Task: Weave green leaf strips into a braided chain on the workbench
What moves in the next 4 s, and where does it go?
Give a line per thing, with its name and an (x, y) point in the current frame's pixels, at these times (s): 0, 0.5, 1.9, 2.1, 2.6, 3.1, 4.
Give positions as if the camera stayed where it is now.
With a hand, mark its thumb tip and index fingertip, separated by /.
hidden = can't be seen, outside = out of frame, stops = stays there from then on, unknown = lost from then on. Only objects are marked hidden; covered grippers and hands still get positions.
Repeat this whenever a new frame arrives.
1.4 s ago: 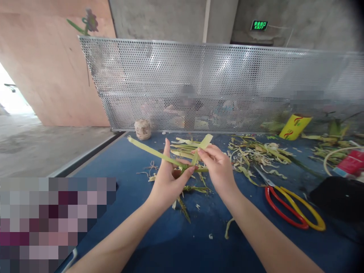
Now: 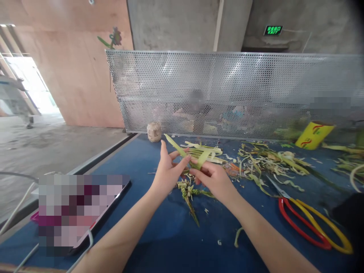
green leaf strip braid: (192, 162) (193, 161) (198, 163) (200, 165) (203, 167) (194, 162) (194, 166)
left hand: (192, 158)/(165, 138) (193, 157)/(167, 140) (202, 170)/(174, 141) (202, 170)/(177, 140) (205, 168)/(186, 146) (197, 162)/(172, 143) (193, 158)/(165, 135)
right hand: (191, 170)/(186, 165) (193, 167)/(190, 169) (200, 160)/(198, 163) (202, 159)/(202, 163) (204, 156)/(204, 161) (198, 168)/(194, 166) (190, 172)/(186, 169)

